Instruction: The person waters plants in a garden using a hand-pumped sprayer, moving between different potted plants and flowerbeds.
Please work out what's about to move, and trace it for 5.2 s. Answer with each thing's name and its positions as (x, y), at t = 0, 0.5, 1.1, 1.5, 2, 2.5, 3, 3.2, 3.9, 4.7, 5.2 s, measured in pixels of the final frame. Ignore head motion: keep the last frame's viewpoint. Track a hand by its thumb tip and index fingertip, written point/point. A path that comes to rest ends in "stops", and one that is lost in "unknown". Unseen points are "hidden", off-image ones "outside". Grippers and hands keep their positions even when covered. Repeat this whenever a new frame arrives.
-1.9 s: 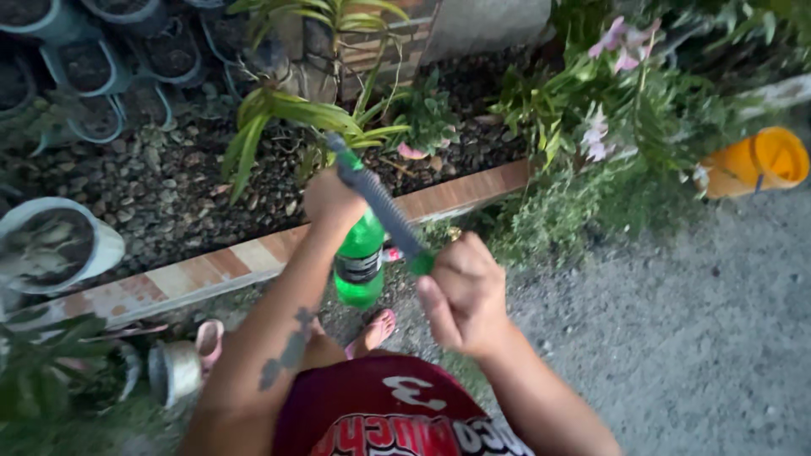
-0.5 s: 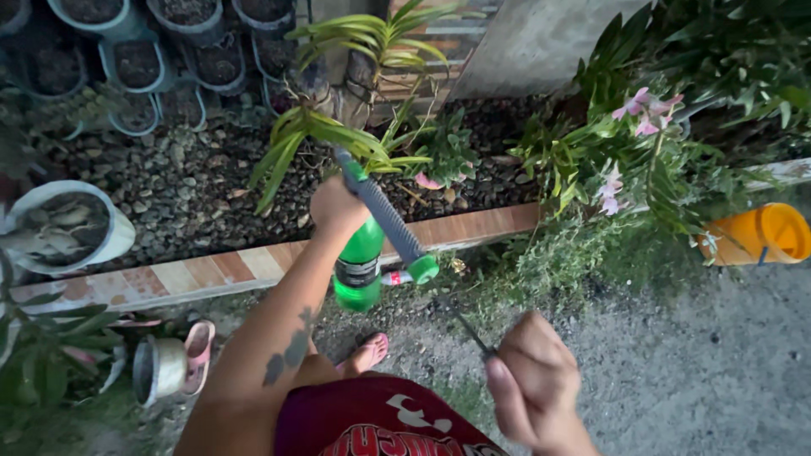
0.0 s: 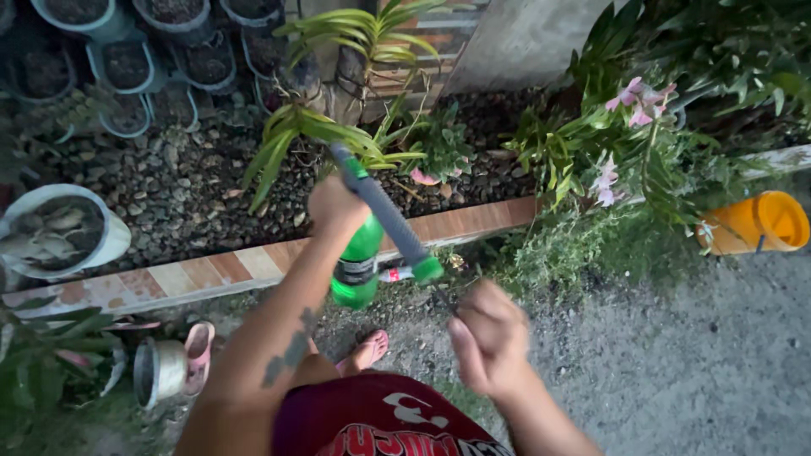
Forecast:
green bottle sprayer with gray hand pump: (376, 213) (436, 243) (432, 239) (431, 239) (421, 243) (453, 242) (493, 212) (511, 205) (525, 193) (383, 220) (455, 215)
left hand: (370, 182)/(354, 185) (453, 207)/(432, 207) (413, 205)/(414, 172) (413, 207)/(412, 176) (409, 210)/(408, 181) (441, 212)/(443, 181) (488, 168)/(495, 137) (501, 168)/(515, 129) (513, 156)/(525, 120) (371, 166)/(355, 136) (448, 166)/(448, 132)
right hand: (457, 326)/(455, 336) (386, 300)/(427, 222) (398, 294)/(422, 244) (402, 298)/(417, 261) (392, 298)/(434, 235) (410, 300)/(432, 253) (427, 259)/(467, 212) (439, 250)/(493, 204) (453, 241)/(510, 198) (357, 278)/(396, 191) (403, 268)/(422, 237)

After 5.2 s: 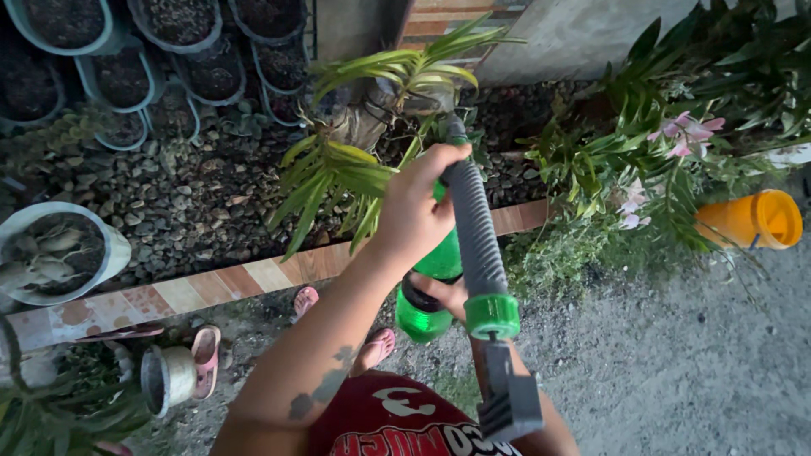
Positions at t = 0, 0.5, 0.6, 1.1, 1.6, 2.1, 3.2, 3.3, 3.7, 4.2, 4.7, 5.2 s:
green bottle sprayer with gray hand pump: (469, 231) (406, 231) (392, 230) (343, 257) (310, 255) (359, 247) (320, 260) (319, 260) (313, 254) (338, 254) (365, 249) (388, 248)
left hand: (464, 184)/(465, 151) (405, 184)/(392, 157) (392, 185)/(374, 159) (354, 212)/(329, 191) (314, 199)/(290, 182) (366, 206)/(344, 184) (325, 211)/(298, 193) (323, 209)/(296, 192) (317, 198)/(291, 182) (346, 211)/(323, 190) (376, 208)/(358, 186) (401, 204)/(384, 181)
right hand: (413, 282)/(431, 243) (376, 290)/(424, 205) (369, 290)/(415, 206) (353, 318)/(392, 230) (331, 315)/(360, 224) (359, 318)/(399, 230) (336, 322)/(365, 231) (335, 321)/(361, 231) (330, 315)/(357, 221) (348, 321)/(381, 234) (367, 317)/(407, 233) (380, 309)/(427, 234)

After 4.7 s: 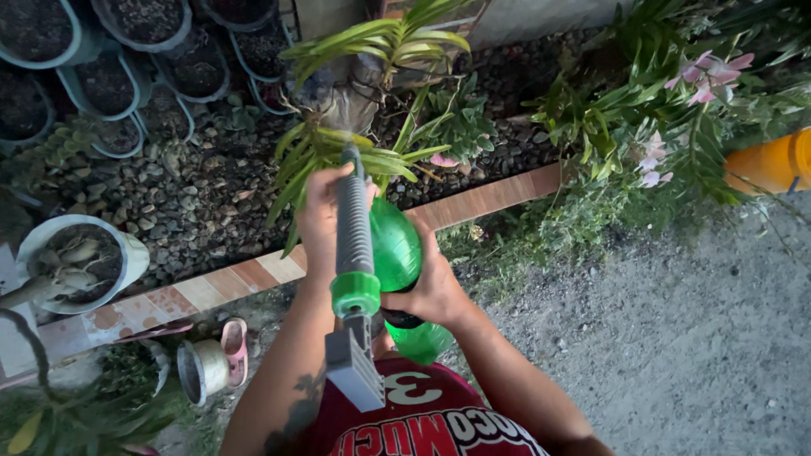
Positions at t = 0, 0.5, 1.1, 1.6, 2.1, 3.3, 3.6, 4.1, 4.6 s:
green bottle sprayer with gray hand pump: (366, 233) (390, 229) (400, 242) (399, 248) (397, 243) (436, 251) (431, 257) (455, 246) (433, 237)
left hand: (373, 189)/(351, 168) (398, 183)/(378, 160) (406, 201)/(387, 182) (404, 206)/(383, 186) (403, 207)/(382, 186) (434, 207)/(427, 184) (432, 222)/(424, 201) (452, 195)/(447, 167) (433, 189)/(423, 161)
right hand: (375, 301)/(408, 212) (388, 292)/(430, 211) (395, 296)/(430, 223) (395, 305)/(429, 226) (390, 303)/(428, 224) (416, 308)/(456, 228) (414, 314)/(449, 239) (419, 291)/(466, 211) (409, 294)/(450, 208)

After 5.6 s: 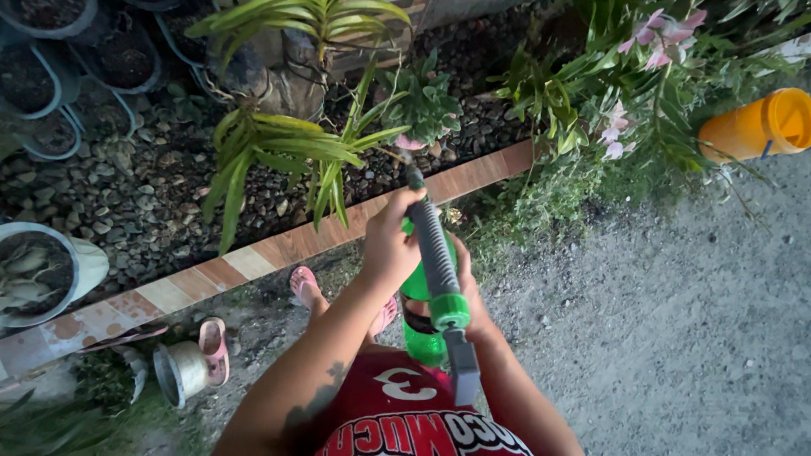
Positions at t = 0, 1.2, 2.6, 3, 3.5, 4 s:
green bottle sprayer with gray hand pump: (428, 253) (374, 272) (287, 277) (295, 278) (289, 267) (288, 254)
left hand: (427, 219)/(422, 194) (366, 233)/(347, 218) (283, 235)/(257, 223) (288, 234)/(265, 225) (295, 220)/(272, 210) (289, 212)/(266, 197)
right hand: (411, 308)/(448, 231) (377, 320)/(399, 240) (302, 325)/(319, 243) (311, 322)/(327, 243) (294, 314)/(328, 237) (287, 295)/(321, 227)

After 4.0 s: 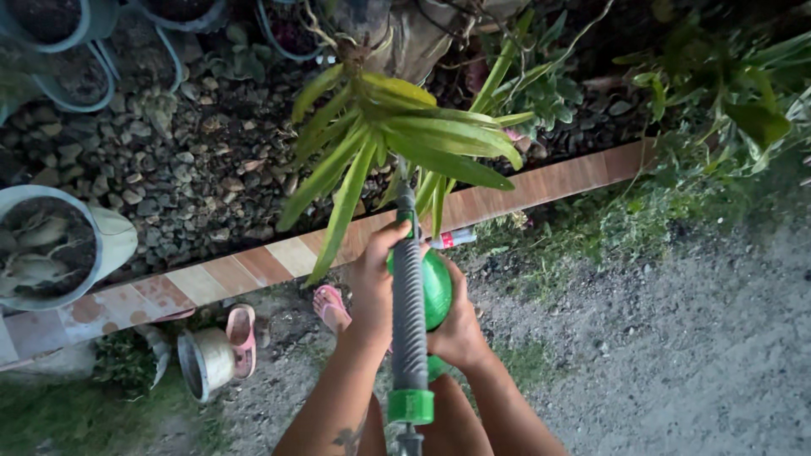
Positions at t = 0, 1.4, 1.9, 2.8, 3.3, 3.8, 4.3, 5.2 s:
green bottle sprayer with gray hand pump: (413, 294) (386, 351) (412, 359) (465, 348) (466, 379) (387, 386) (325, 330) (334, 318)
left hand: (426, 247)/(404, 229) (391, 316)/(385, 290) (412, 307)/(419, 287) (479, 307)/(468, 277) (479, 342)/(458, 312) (390, 346)/(362, 313) (331, 264)/(298, 246) (357, 242)/(311, 205)
right hand: (398, 335)/(443, 257) (375, 392)/(422, 312) (396, 393)/(444, 320) (427, 378)/(486, 303) (440, 416)/(493, 312) (395, 438)/(430, 316) (350, 401)/(397, 288) (340, 386)/(421, 270)

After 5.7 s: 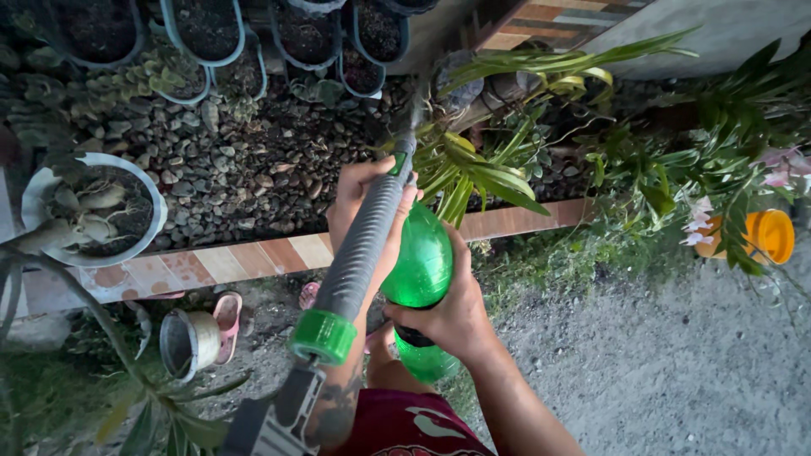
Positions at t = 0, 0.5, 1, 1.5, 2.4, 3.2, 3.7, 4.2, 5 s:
green bottle sprayer with gray hand pump: (390, 253) (476, 265) (571, 270) (597, 272) (550, 307) (546, 316) (532, 313) (544, 317) (576, 342)
left hand: (413, 187)/(389, 164) (506, 221)/(490, 195) (599, 245)/(568, 230) (582, 207)/(558, 204) (524, 238)/(501, 231) (515, 241)/(498, 235) (486, 220)/(476, 218) (501, 232)/(491, 227) (549, 251)/(534, 250)
right hand: (389, 309)/(445, 224) (436, 321)/(498, 248) (768, 389)/(734, 349) (703, 414)/(726, 404) (651, 428)/(635, 449) outside outside (620, 455)/outside outside

